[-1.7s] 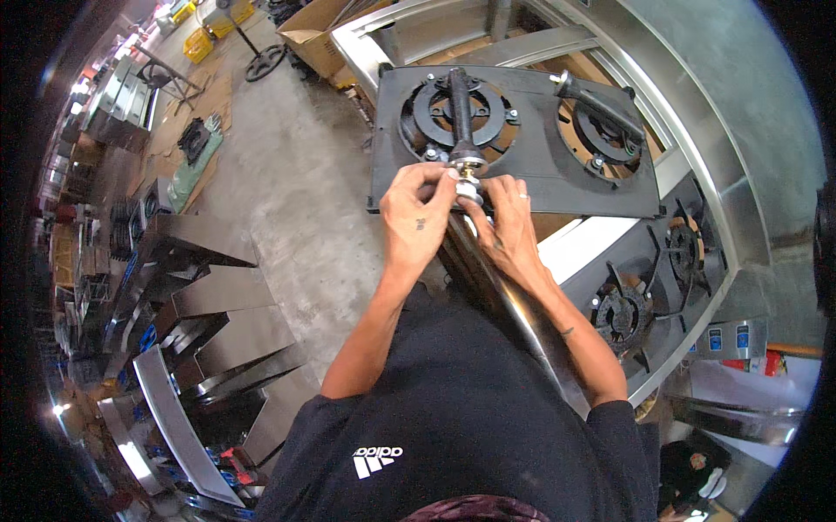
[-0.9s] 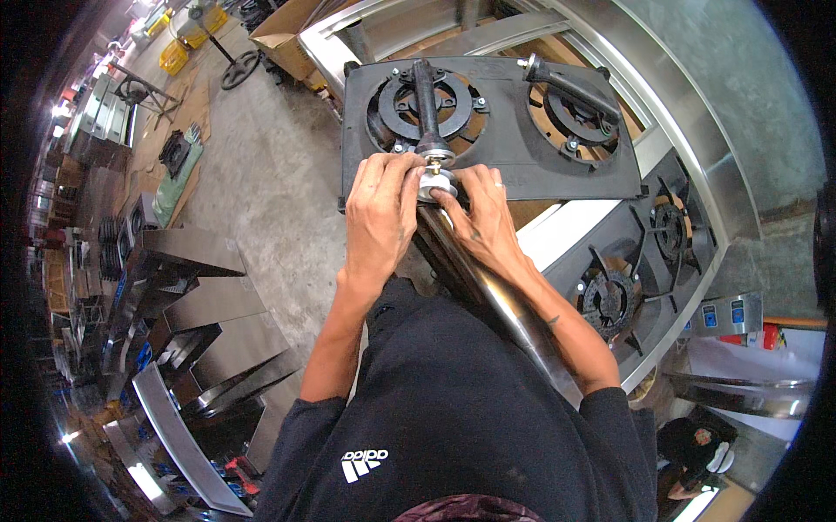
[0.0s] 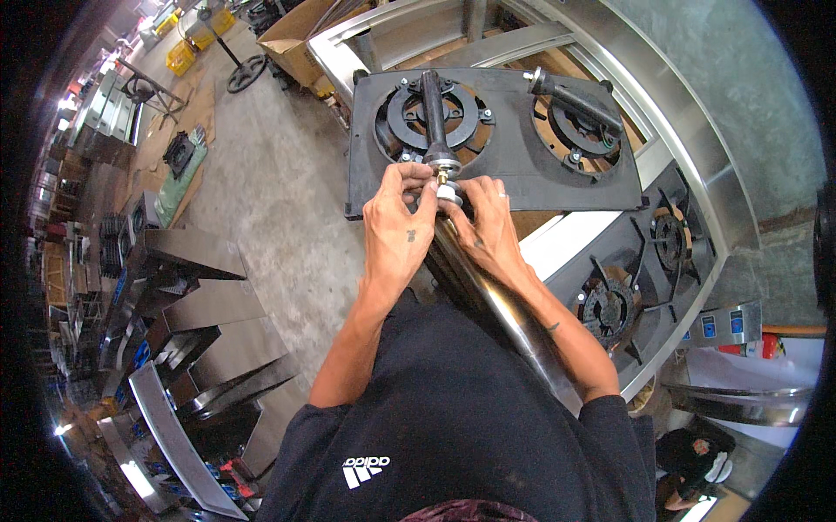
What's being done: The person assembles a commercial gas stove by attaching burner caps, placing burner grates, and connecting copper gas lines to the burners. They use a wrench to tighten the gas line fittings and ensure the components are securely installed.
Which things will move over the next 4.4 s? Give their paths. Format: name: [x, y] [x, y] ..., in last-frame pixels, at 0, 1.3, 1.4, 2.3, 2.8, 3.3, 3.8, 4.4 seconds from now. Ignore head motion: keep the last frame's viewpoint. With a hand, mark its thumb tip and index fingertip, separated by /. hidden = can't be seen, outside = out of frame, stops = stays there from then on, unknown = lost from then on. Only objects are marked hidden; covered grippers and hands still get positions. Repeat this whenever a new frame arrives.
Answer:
left hand: [432, 183]/[422, 172] [420, 189]/[418, 175] [418, 189]/[416, 174] [430, 189]/[428, 177] [425, 191]/[429, 177] [433, 185]/[429, 173] [436, 184]/[430, 173] [445, 180]/[443, 164]

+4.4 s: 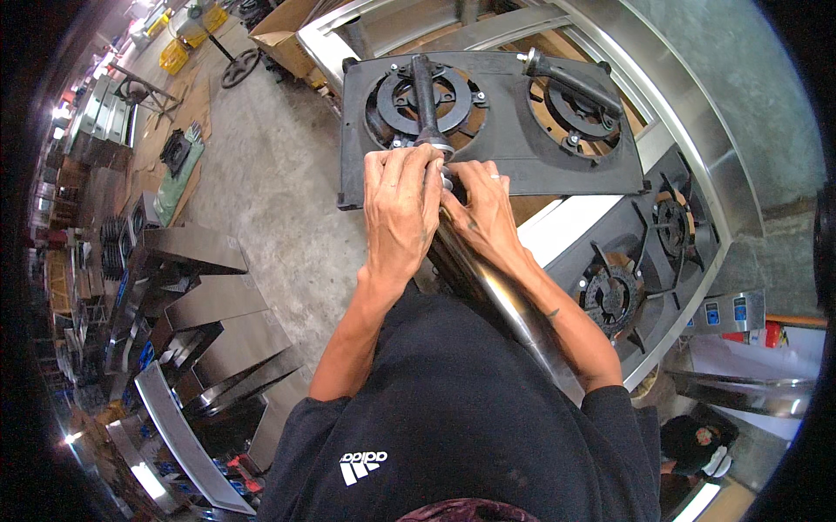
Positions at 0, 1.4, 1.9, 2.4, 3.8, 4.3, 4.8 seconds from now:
white thread seal tape spool: [447, 180] [427, 183] [427, 175] [418, 177] [407, 164] [425, 154] [424, 154]
left hand: [437, 166]/[434, 150] [415, 177]/[411, 170] [419, 171]/[414, 164] [413, 191]/[404, 160] [398, 168]/[405, 141] [423, 168]/[415, 116] [423, 179]/[398, 138]
right hand: [438, 193]/[449, 171] [436, 199]/[450, 178] [446, 192]/[438, 160] [446, 190]/[437, 160] [470, 197]/[438, 160] [459, 189]/[441, 160] [462, 193]/[444, 162]

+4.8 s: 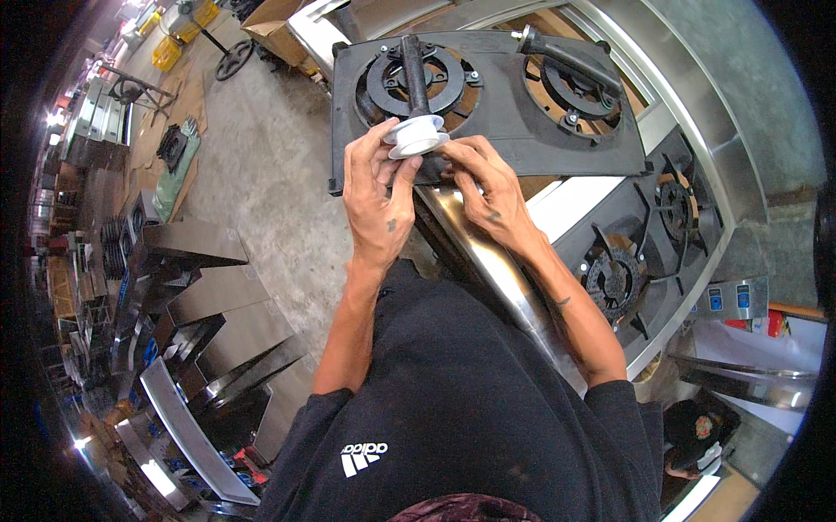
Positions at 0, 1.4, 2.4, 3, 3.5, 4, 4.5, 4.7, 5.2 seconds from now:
white thread seal tape spool: [415, 136] [465, 145] [455, 151] [449, 155] [447, 157] [441, 158] [436, 159] [423, 159] [406, 157]
left hand: [416, 161]/[388, 120] [418, 159]/[405, 141] [418, 158]/[409, 142] [417, 159]/[408, 141] [416, 158]/[408, 141] [407, 165]/[392, 148] [422, 169]/[412, 153] [412, 167]/[404, 152] [396, 167]/[384, 151]
right hand: [457, 174]/[437, 143] [468, 147]/[465, 138] [464, 166]/[464, 142] [466, 166]/[465, 142] [459, 172]/[459, 149] [450, 171]/[450, 150] [442, 175]/[445, 151] [436, 175]/[442, 150] [423, 173]/[430, 159]

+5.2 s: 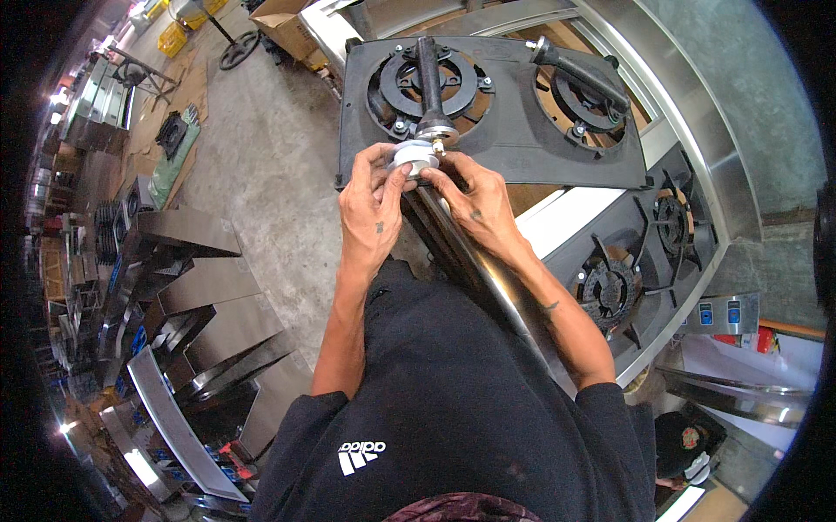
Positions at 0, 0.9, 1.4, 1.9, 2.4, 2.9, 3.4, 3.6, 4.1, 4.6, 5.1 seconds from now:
white thread seal tape spool: [414, 158] [415, 135] [419, 127] [452, 124] [472, 141] [474, 142] [473, 141] [474, 141] [474, 143] [468, 148] [452, 154]
left hand: [404, 167]/[393, 150] [404, 138]/[413, 112] [410, 135]/[404, 107] [427, 116]/[426, 94] [431, 153]/[438, 151] [443, 161]/[446, 152] [430, 164]/[438, 156] [431, 176]/[439, 158] [435, 171]/[439, 151] [450, 161]/[441, 152] [437, 163]/[428, 152]
right hand: [430, 174]/[437, 161] [432, 149]/[427, 96] [442, 142]/[442, 107] [462, 137]/[471, 104] [469, 150]/[487, 135] [466, 153]/[483, 141] [468, 152]/[484, 138] [468, 152]/[484, 139] [467, 153]/[482, 138] [457, 160]/[470, 151] [458, 164]/[472, 146]

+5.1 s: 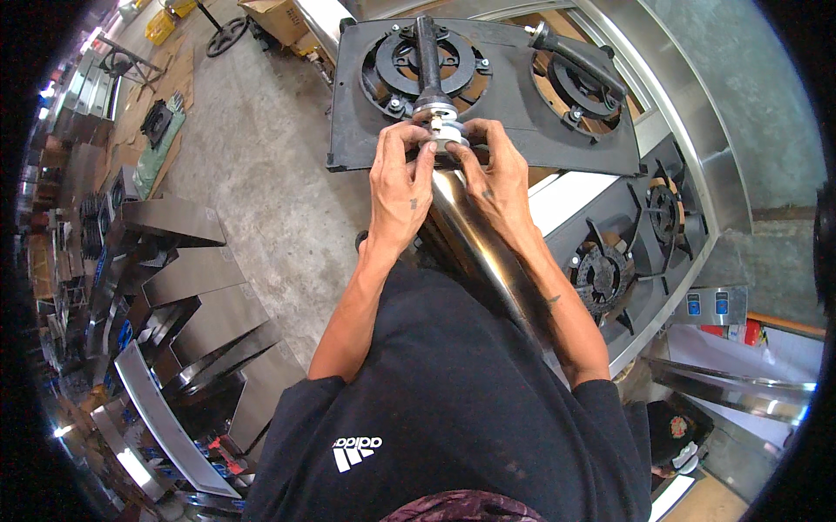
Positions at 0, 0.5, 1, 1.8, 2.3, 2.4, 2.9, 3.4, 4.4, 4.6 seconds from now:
white thread seal tape spool: [448, 134] [419, 133] [413, 131] [414, 132] [416, 125] [418, 123] [418, 109] [438, 103] [469, 128] [466, 131]
left hand: [433, 143]/[424, 132] [405, 140]/[403, 128] [399, 138]/[404, 127] [401, 138]/[404, 127] [398, 132]/[406, 116] [399, 130]/[411, 112] [406, 107]/[422, 82] [421, 133]/[425, 127] [429, 126]/[436, 128] [447, 127]/[446, 134]
right hand: [454, 145]/[468, 127] [421, 151]/[437, 140] [441, 142]/[444, 142] [460, 129]/[467, 128] [452, 135]/[453, 114] [446, 129]/[446, 102] [427, 119]/[425, 60] [450, 122]/[461, 91] [473, 146]/[470, 112] [482, 158]/[465, 115]

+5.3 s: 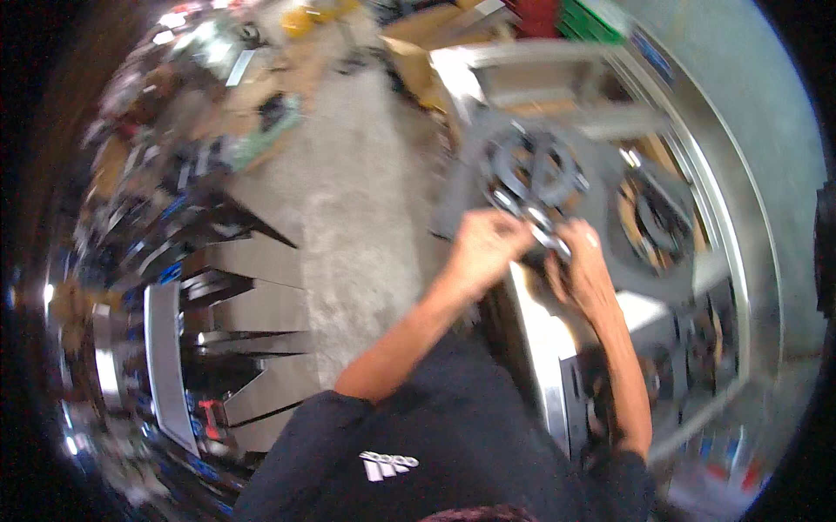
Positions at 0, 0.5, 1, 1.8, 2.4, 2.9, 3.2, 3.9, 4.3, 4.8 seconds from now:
white thread seal tape spool: [549, 238] [560, 241] [587, 259] [628, 288] [622, 333] [624, 336] [624, 343] [663, 375] [697, 425] hidden
left hand: [533, 230]/[525, 234] [529, 226]/[522, 234] [528, 225]/[523, 233] [506, 231]/[501, 222] [508, 231]/[518, 236] [501, 230]/[515, 237] [518, 235]/[526, 223] [466, 197]/[489, 165] [502, 211]/[533, 183] [490, 178]/[518, 157]
right hand: [554, 253]/[553, 229] [545, 257]/[535, 232] [545, 255]/[539, 239] [618, 275]/[629, 270] [615, 319]/[624, 315] [618, 321]/[626, 320] [618, 328]/[626, 328] [654, 362]/[687, 348] [696, 434]/[715, 424] [577, 476]/[591, 482]

